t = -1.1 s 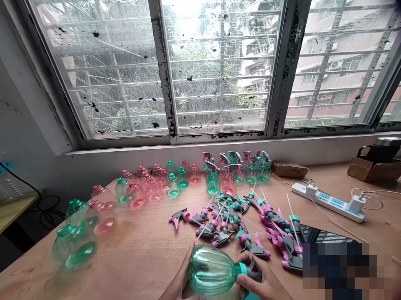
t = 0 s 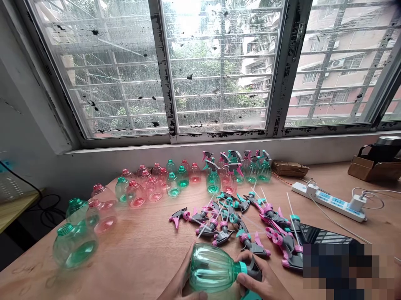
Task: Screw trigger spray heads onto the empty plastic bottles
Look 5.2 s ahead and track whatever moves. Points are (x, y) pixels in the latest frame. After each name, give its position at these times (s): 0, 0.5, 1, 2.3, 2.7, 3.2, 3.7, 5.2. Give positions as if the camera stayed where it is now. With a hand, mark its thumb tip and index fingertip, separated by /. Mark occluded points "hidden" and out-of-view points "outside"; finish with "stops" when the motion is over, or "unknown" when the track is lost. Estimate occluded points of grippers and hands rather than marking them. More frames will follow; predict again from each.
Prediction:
left hand: (203, 296)/(197, 240) (201, 297)/(197, 241) (201, 293)/(198, 242) (203, 293)/(194, 238) (202, 296)/(197, 241) (203, 297)/(200, 243) (202, 281)/(197, 235) (206, 286)/(198, 236)
right hand: (239, 275)/(238, 268) (239, 277)/(238, 269) (240, 275)/(238, 269) (240, 276)/(238, 268) (240, 276)/(238, 266) (239, 275)/(238, 267) (238, 267)/(240, 263) (240, 267)/(243, 262)

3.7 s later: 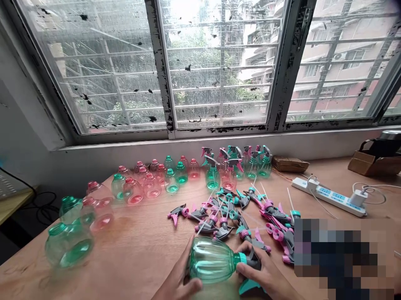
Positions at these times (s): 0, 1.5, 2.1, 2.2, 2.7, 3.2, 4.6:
left hand: (201, 282)/(196, 233) (206, 286)/(197, 234) (208, 292)/(195, 233) (207, 293)/(195, 234) (207, 296)/(194, 234) (206, 292)/(197, 236) (207, 296)/(195, 237)
right hand: (239, 266)/(240, 261) (241, 266)/(243, 260) (241, 267)/(243, 261) (242, 268)/(243, 262) (241, 264)/(243, 259) (240, 266)/(242, 261) (243, 275)/(241, 264)

